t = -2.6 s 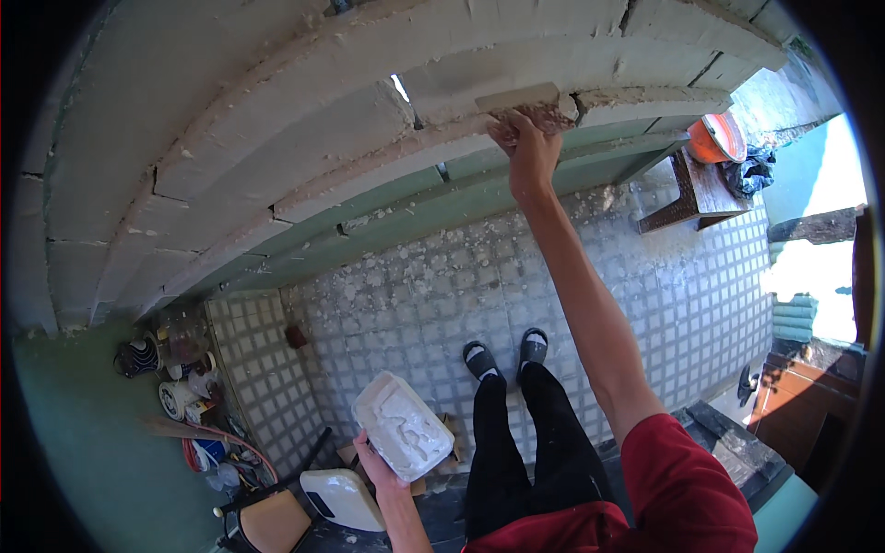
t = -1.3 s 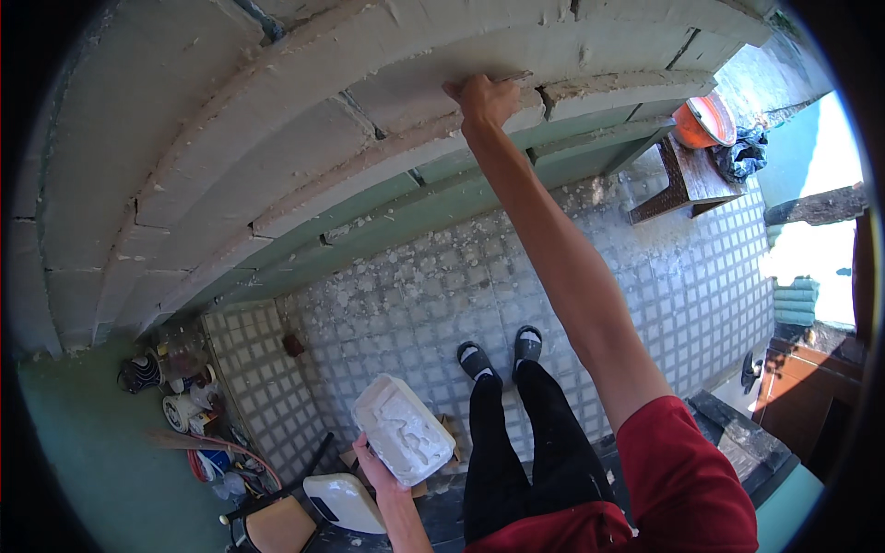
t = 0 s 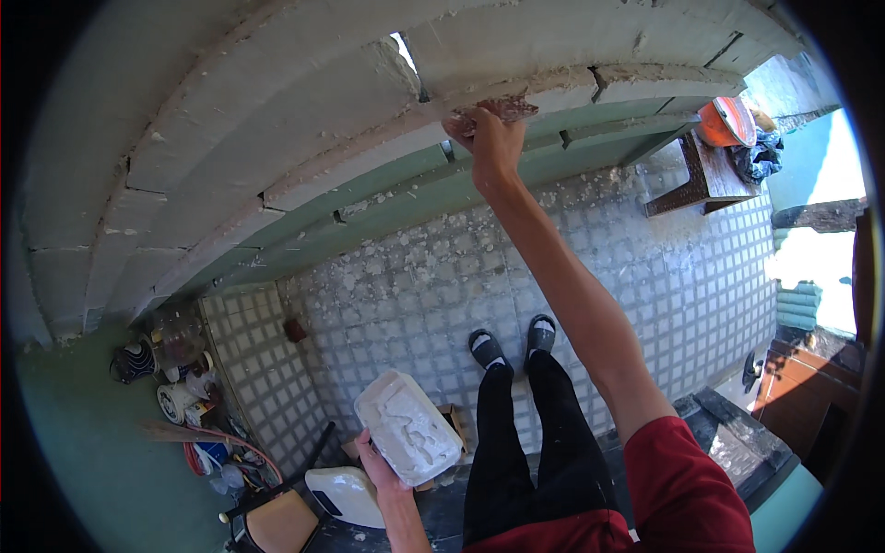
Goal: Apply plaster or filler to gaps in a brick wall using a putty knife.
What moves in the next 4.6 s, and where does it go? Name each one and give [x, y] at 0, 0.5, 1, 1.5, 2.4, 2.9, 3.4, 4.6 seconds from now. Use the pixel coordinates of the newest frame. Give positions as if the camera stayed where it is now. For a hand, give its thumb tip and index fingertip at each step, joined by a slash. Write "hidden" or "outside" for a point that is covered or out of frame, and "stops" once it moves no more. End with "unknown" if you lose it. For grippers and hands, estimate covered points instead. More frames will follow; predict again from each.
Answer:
red plaster-caked putty knife: [495, 112] [487, 100] [495, 52] [453, 67] [581, 26] [449, 79] [578, 71] [494, 73]
white plastic tub of plaster: [409, 427] [407, 428] [421, 419] [425, 421] [443, 424] [444, 426] [440, 430] [414, 424]
left hand: [363, 430]/[383, 408] [364, 430]/[382, 409] [377, 420]/[397, 399] [381, 422]/[401, 399] [398, 423]/[419, 400] [399, 428]/[419, 403] [393, 428]/[413, 404] [371, 418]/[391, 398]
right hand: [466, 111]/[457, 99] [469, 118]/[463, 118] [504, 70]/[500, 61] [468, 77]/[470, 79] [577, 29]/[579, 41] [467, 86]/[460, 76] [577, 79]/[576, 66] [512, 104]/[500, 71]

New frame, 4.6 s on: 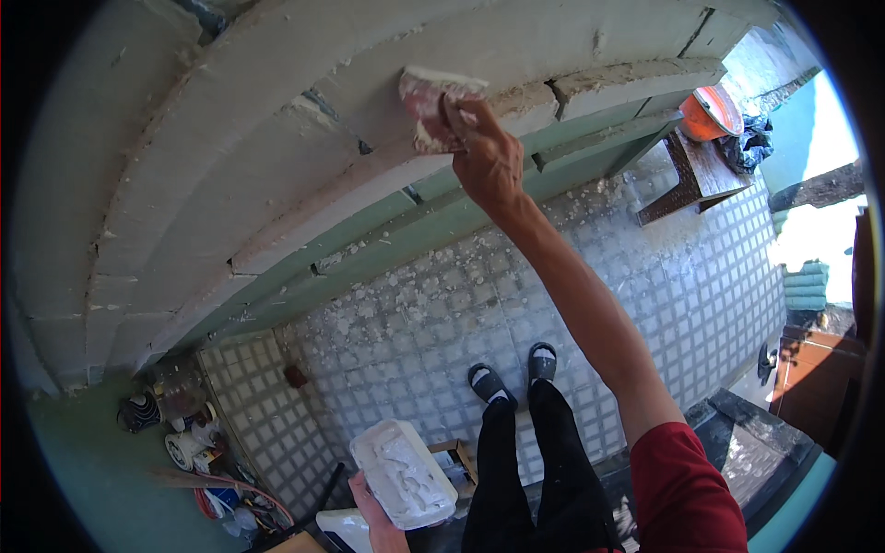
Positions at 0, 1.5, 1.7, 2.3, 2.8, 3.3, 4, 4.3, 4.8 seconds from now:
red plaster-caked putty knife: [440, 108] [494, 95] [504, 133] [515, 115] [400, 113] [382, 121] [427, 82] [570, 65] [587, 53]
white plastic tub of plaster: [404, 474] [427, 477] [427, 475] [427, 475] [425, 480] [420, 478] [424, 478] [432, 478] [448, 477]
left hand: [359, 471]/[380, 450] [380, 477]/[400, 454] [379, 477]/[400, 454] [380, 476]/[400, 453] [378, 482]/[396, 455] [371, 480]/[391, 457] [376, 480]/[395, 455] [384, 480]/[404, 453] [398, 480]/[421, 454]
right hand: [465, 140]/[444, 106] [478, 110]/[475, 109] [494, 136]/[485, 139] [504, 119]/[495, 123] [421, 133]/[421, 123] [404, 126]/[399, 110] [430, 93]/[434, 88] [563, 74]/[563, 68] [586, 57]/[586, 47]

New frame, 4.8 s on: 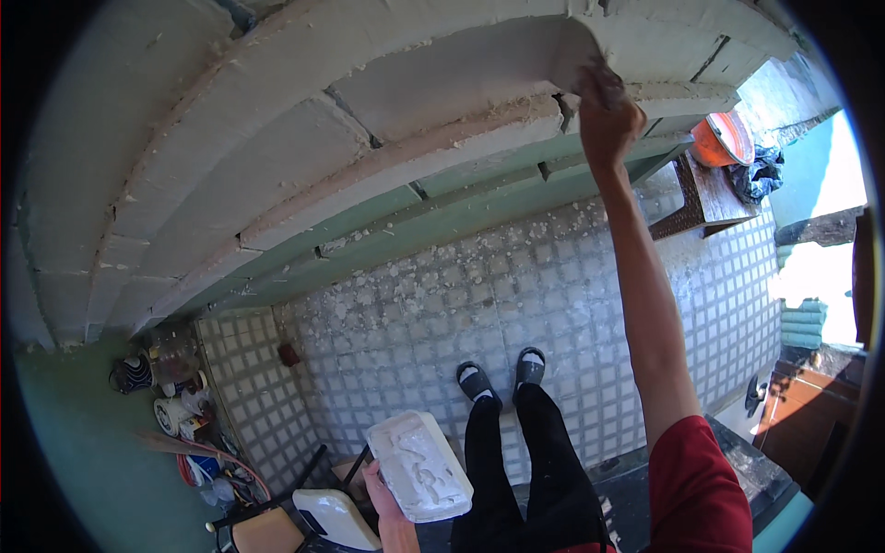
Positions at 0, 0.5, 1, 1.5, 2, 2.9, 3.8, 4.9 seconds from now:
red plaster-caked putty knife: [588, 69] [465, 96] [407, 96] [538, 84] [603, 79] [664, 497] [620, 396] [777, 243]
white plastic tub of plaster: [419, 466] [422, 471] [416, 476] [420, 478] [427, 474] [596, 440] [606, 385] [704, 254]
left hand: [371, 463]/[395, 441] [374, 469]/[396, 449] [369, 475]/[390, 453] [373, 475]/[394, 455] [378, 471]/[402, 448] [493, 450]/[554, 389] [522, 354]/[562, 308] [650, 231]/[671, 207]
right hand: [586, 72]/[587, 63] [473, 103]/[469, 96] [415, 101]/[419, 96] [536, 93]/[534, 90] [616, 95]/[608, 85] [684, 512]/[690, 466] [629, 407]/[616, 366] [795, 249]/[775, 220]

